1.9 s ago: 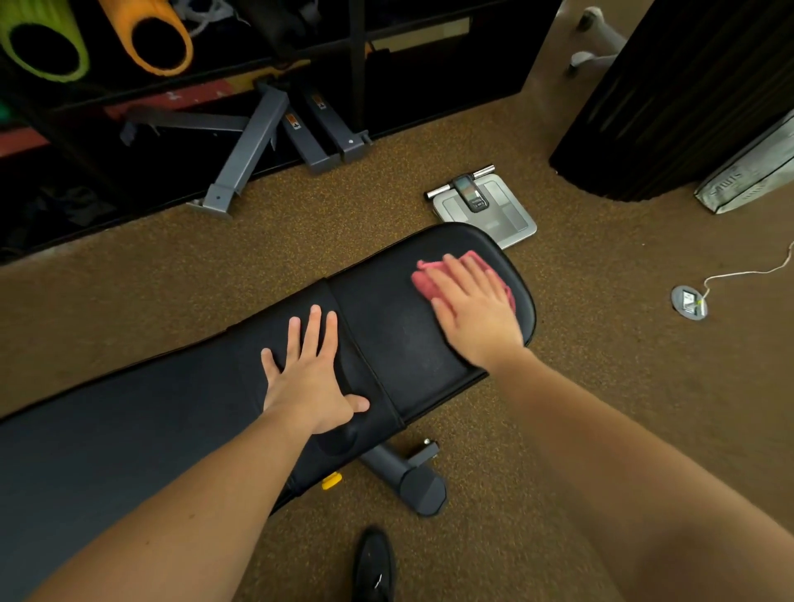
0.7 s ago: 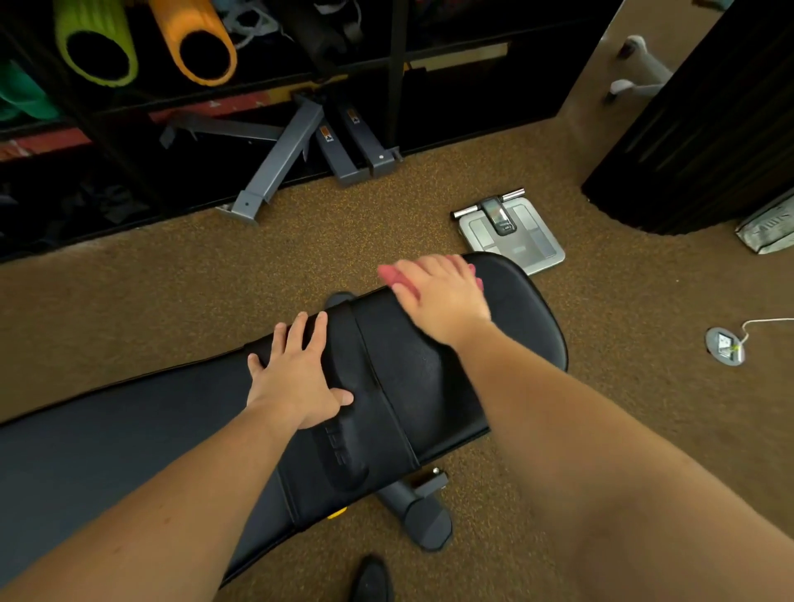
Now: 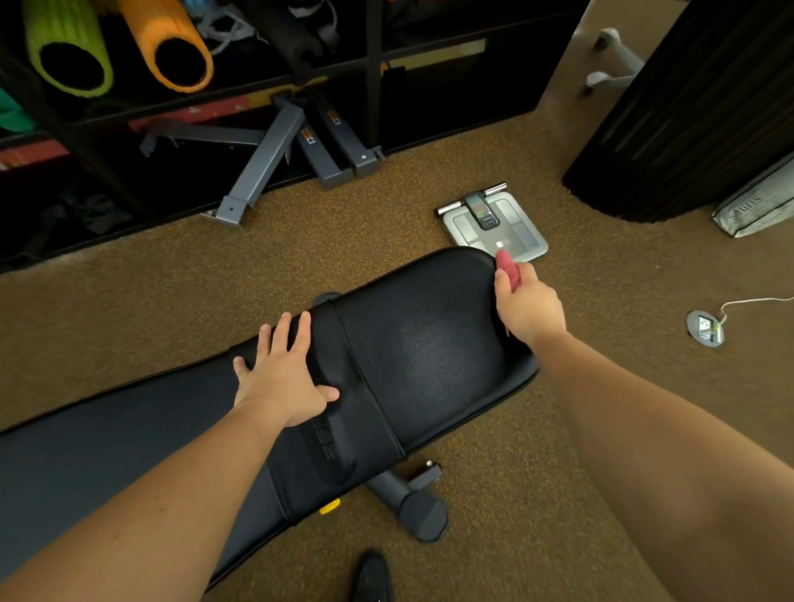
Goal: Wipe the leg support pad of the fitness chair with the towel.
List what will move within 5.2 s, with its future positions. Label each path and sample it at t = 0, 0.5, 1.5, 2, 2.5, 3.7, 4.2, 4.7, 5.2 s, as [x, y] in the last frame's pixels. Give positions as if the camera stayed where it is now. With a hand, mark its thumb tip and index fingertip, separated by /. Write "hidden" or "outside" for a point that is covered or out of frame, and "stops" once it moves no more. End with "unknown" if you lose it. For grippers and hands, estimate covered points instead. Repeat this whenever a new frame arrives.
pink towel: [507, 269] [539, 350] [511, 280] [417, 362] [531, 330] [400, 361] [545, 299] [242, 431] [363, 296]
left hand: [334, 388]/[301, 308] [334, 387]/[303, 317] [314, 418]/[291, 343] [313, 419]/[292, 344] [311, 422]/[292, 344] [311, 420]/[292, 343] [313, 419]/[290, 344] [193, 419]/[188, 371] [164, 422]/[165, 376]
right hand: [502, 271]/[510, 274] [527, 349]/[554, 338] [513, 290]/[521, 273] [406, 403]/[404, 364] [527, 341]/[539, 318] [401, 391]/[386, 364] [547, 292]/[540, 284] [224, 454]/[206, 421] [373, 283]/[370, 265]

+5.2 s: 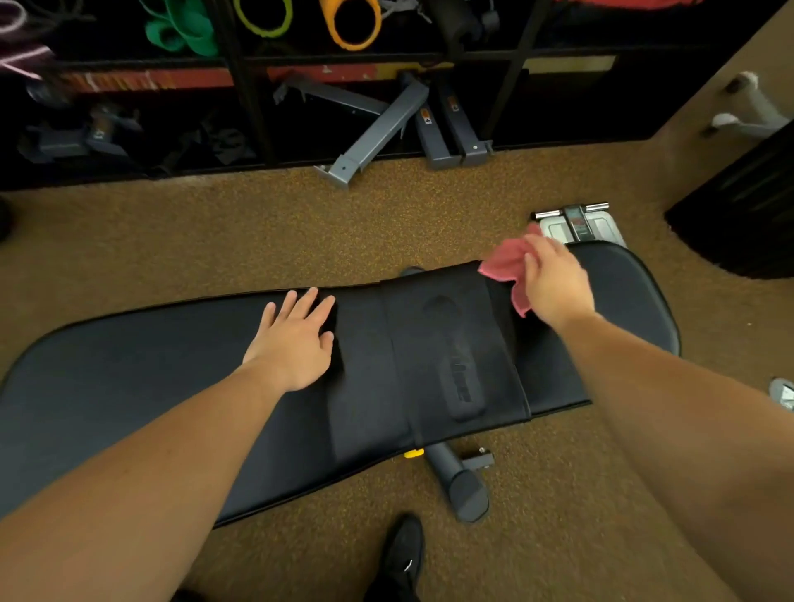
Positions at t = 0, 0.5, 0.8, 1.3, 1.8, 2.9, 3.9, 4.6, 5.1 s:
pink towel: [512, 264] [403, 292] [415, 414] [456, 323] [463, 374] [53, 516] hidden hidden hidden
left hand: [325, 328]/[328, 289] [286, 346]/[286, 308] [302, 356]/[305, 316] [394, 403]/[410, 360] [384, 425]/[397, 382] [38, 531]/[38, 418] unknown
right hand: [531, 253]/[525, 237] [390, 318]/[385, 283] [426, 445]/[396, 422] [467, 345]/[456, 318] [453, 402]/[444, 367] [62, 494]/[43, 485] unknown

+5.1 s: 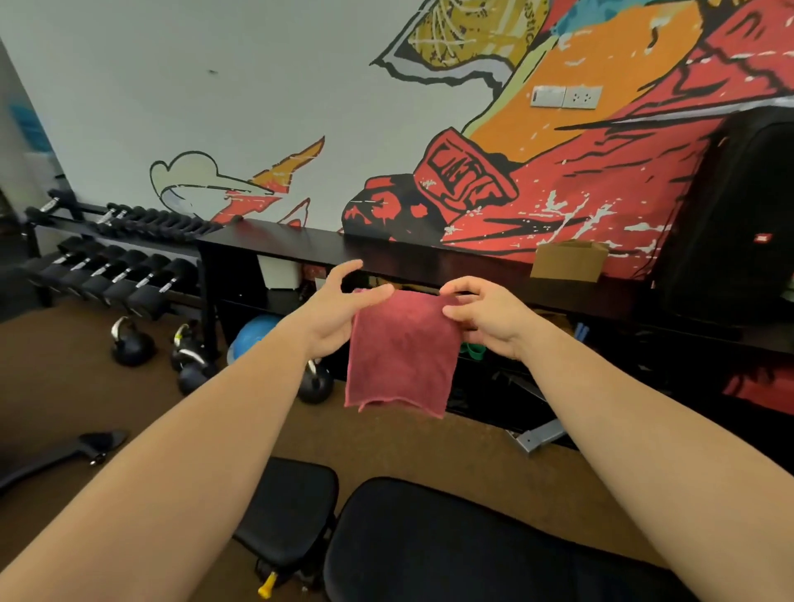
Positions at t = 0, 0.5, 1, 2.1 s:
pink towel: [402, 350] [352, 372] [227, 503] outside
left hand: [389, 296]/[369, 268] [326, 349]/[324, 348] [184, 510]/[193, 502] outside
right hand: [445, 317]/[439, 299] [370, 342]/[373, 345] [261, 475]/[255, 475] outside

